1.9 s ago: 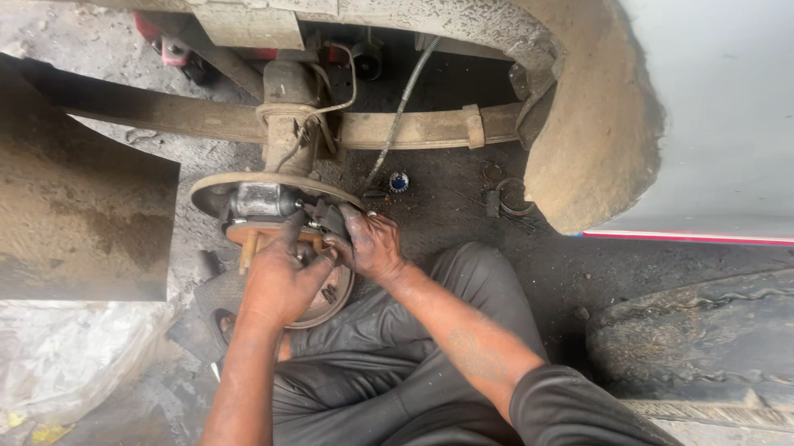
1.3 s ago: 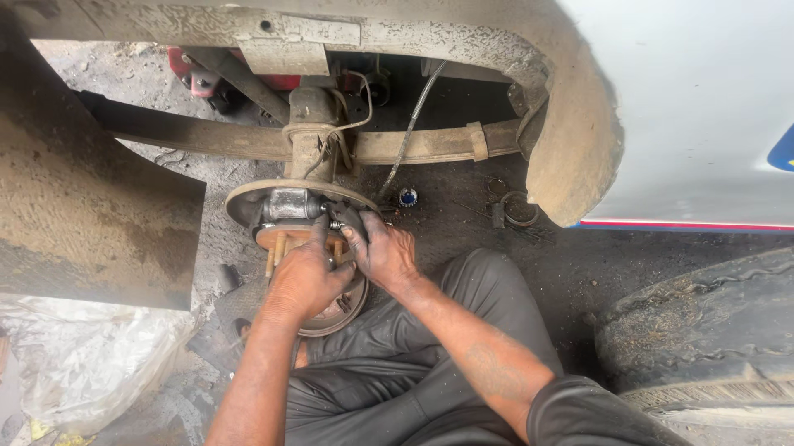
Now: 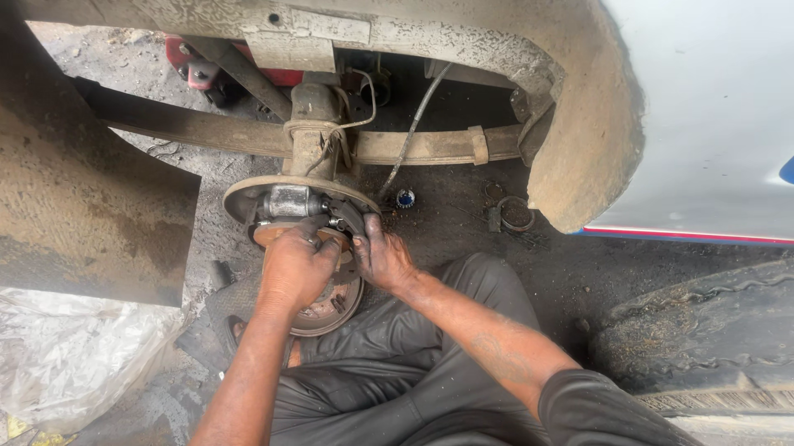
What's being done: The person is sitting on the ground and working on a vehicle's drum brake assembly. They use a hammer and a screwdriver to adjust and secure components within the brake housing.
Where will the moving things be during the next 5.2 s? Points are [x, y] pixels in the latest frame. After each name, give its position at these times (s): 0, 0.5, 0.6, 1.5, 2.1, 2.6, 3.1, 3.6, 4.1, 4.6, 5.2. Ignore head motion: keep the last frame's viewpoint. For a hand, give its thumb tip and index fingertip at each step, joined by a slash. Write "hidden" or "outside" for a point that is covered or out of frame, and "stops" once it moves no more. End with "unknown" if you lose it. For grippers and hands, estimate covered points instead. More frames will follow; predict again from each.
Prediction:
long metal screwdriver: [261, 337] [274, 364] [277, 372] [336, 336] [391, 373] [357, 365] [351, 335] [353, 307] [366, 297] [354, 276] [357, 283]
left hand: [335, 245]/[325, 217] [311, 247]/[307, 227] [166, 266]/[215, 239] [341, 349]/[334, 313] [344, 357]/[336, 345] [368, 395]/[354, 331] [353, 340]/[339, 306] [360, 314]/[345, 286] [374, 300]/[371, 282] [362, 296]/[352, 276] [362, 286]/[360, 274]
right hand: [357, 237]/[364, 218] [354, 235]/[359, 215] [356, 241]/[364, 217] [352, 240]/[369, 215] [345, 241]/[364, 212] [347, 238]/[359, 209] [353, 241]/[364, 209] [353, 249]/[366, 218] [353, 255]/[369, 210] [352, 257]/[369, 207] [356, 265]/[367, 208]

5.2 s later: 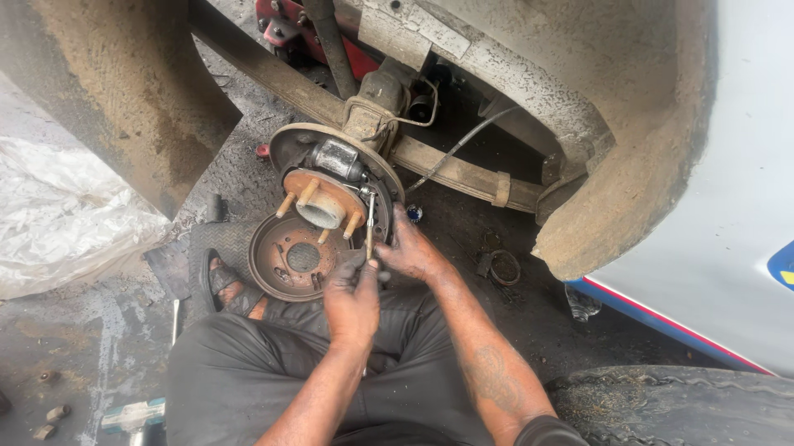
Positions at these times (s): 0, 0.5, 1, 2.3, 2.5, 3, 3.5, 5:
long metal screwdriver: [370, 254] [361, 247] [347, 231] [362, 236] [366, 232] [375, 233] [341, 232] [348, 233]
left hand: [374, 259]/[375, 248] [361, 257]/[356, 246] [345, 242]/[336, 237] [364, 243]/[355, 248] [368, 238]/[363, 245] [379, 231]/[375, 238] [349, 232]/[334, 229] [347, 240]/[328, 237]
right hand: [369, 242]/[400, 198] [380, 233]/[397, 195] [376, 231]/[385, 199] [381, 214]/[385, 203] [380, 219]/[380, 207] [380, 217]/[373, 210] [393, 215]/[384, 205] [402, 216]/[384, 202]

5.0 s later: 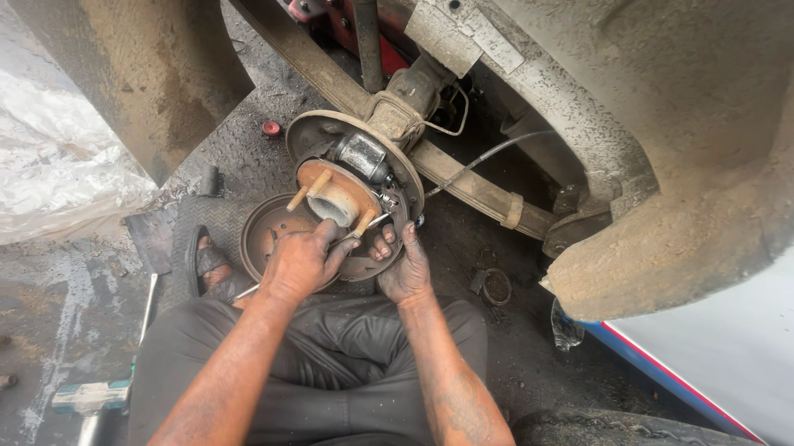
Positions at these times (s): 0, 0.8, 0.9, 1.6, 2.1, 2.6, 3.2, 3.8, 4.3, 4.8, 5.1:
long metal screwdriver: [354, 234] [370, 236] [377, 234] [372, 231] [368, 230] [382, 235] [376, 226] [378, 215] [370, 218] [376, 212] [379, 208]
curved brake shoe: [398, 228] [398, 225] [400, 219] [402, 219] [403, 222] [408, 216] [404, 216] [412, 210] [409, 221] stops
left hand: [352, 242]/[331, 236] [367, 246]/[356, 248] [372, 243]/[368, 239] [372, 240]/[360, 245] [367, 239]/[356, 240] [380, 244]/[376, 257] [368, 249]/[365, 231] [371, 240]/[365, 228] [366, 239]/[366, 227] [370, 233]/[368, 231] [374, 229]/[370, 227]
right hand: [413, 225]/[392, 206] [408, 224]/[392, 218] [407, 225]/[392, 214] [417, 221]/[395, 209] [422, 216]/[394, 206] [411, 215]/[399, 224] [396, 219]/[392, 220] [404, 210]/[401, 199] [416, 206]/[402, 209] [413, 205]/[397, 211] [418, 202]/[399, 230]

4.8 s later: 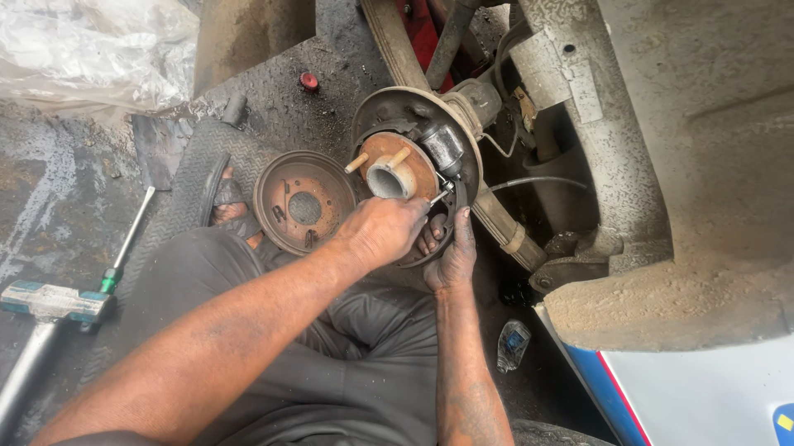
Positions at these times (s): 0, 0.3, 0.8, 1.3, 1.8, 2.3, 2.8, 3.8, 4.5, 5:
long metal screwdriver: [433, 202] [437, 199] [429, 208] [401, 235] [406, 233] [393, 210] [391, 200] [390, 188] [367, 214] [387, 232]
curved brake shoe: [453, 222] [455, 222] [452, 218] [451, 223] [455, 222] [456, 223] [454, 226] [459, 205] [449, 190] [457, 194]
left hand: [421, 220]/[416, 216] [426, 217]/[418, 213] [404, 252]/[422, 192] [367, 276]/[373, 245] [379, 272]/[384, 238] [357, 232]/[377, 204] [337, 216]/[375, 192] [349, 204]/[373, 182] [359, 228]/[340, 223] [414, 216]/[412, 201]
right hand: [469, 209]/[446, 209] [473, 208]/[443, 226] [468, 206]/[447, 206] [465, 206]/[447, 206] [473, 205]/[447, 202] [480, 208]/[454, 204] [481, 215]/[451, 206] [442, 210]/[469, 190] [423, 206]/[468, 179] [434, 209]/[468, 195]

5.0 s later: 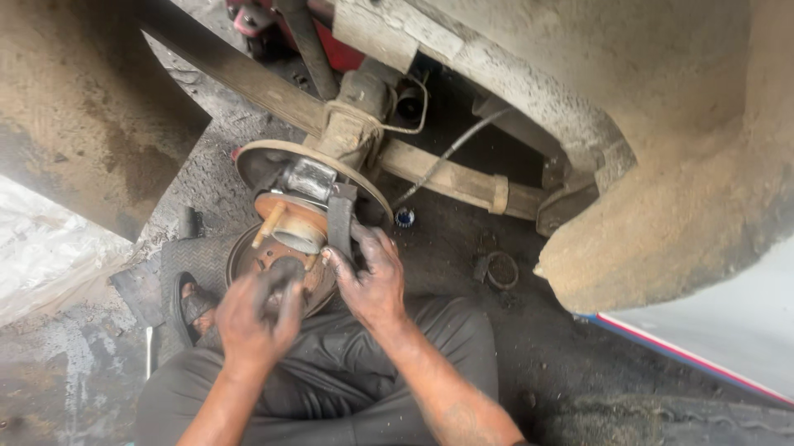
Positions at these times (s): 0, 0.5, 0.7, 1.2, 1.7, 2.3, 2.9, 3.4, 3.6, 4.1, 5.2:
long metal screwdriver: [308, 293] [324, 302] stops
curved brake shoe: [340, 227] [363, 217] [356, 221] [366, 226] [367, 224] [302, 235] [291, 232] [318, 243] [317, 243] [317, 236] [194, 250]
left hand: [300, 281]/[290, 269] [351, 219]/[303, 193] [338, 231]/[308, 184] [333, 220]/[306, 186] [304, 223]/[308, 195] [309, 215]/[302, 202] [299, 214]/[294, 203] [340, 229]/[323, 222] [338, 226]/[324, 218] [332, 243]/[332, 225] [246, 231]/[188, 189]
right hand: [327, 254]/[349, 221] [335, 262]/[340, 230] [325, 275]/[340, 226] [338, 272]/[337, 226] [336, 236]/[353, 208] [340, 224]/[361, 196] [345, 227]/[377, 211] [357, 245]/[375, 217] [354, 239]/[374, 215] [350, 239]/[370, 216] [284, 224]/[293, 194]

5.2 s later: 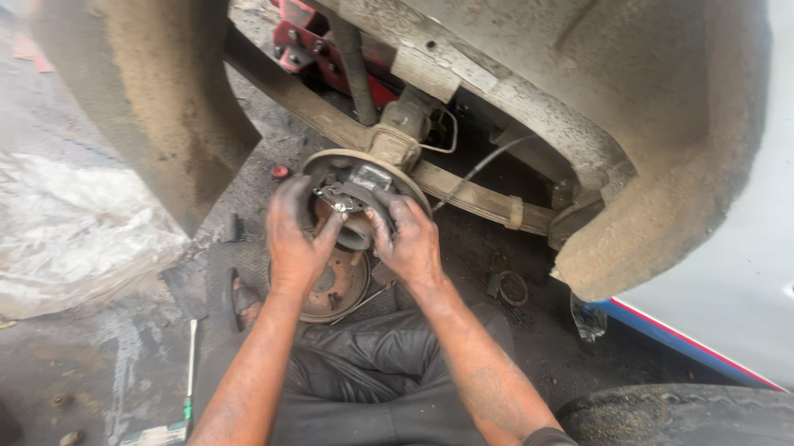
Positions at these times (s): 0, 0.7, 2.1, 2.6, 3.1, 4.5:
curved brake shoe: [367, 204] [352, 288] [166, 425] [170, 392] [175, 343] [175, 343]
left hand: [338, 217]/[305, 180] [320, 326]/[320, 303] [180, 401]/[164, 399] [260, 254]/[248, 236] [329, 181]/[316, 174] [319, 214]/[321, 191]
right hand: [368, 214]/[377, 192] [354, 313]/[382, 281] outside [395, 352]/[392, 335] [386, 310]/[383, 305] [351, 245]/[347, 237]

